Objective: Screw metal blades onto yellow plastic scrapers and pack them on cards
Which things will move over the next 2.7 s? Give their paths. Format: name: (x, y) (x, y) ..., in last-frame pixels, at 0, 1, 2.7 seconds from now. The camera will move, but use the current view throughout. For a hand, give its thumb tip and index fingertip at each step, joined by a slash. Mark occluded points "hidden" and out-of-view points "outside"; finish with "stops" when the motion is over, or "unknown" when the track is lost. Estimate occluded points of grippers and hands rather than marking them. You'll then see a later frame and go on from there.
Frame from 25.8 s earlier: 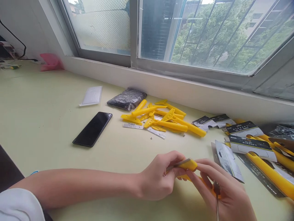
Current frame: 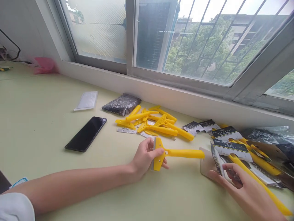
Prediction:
yellow plastic scraper with metal blade: (172, 153) (184, 174) (243, 164)
black and white packaging card: hidden (177, 176) (230, 149)
left hand: (167, 148)/(155, 148) (171, 157)/(168, 167) (172, 164)/(174, 163)

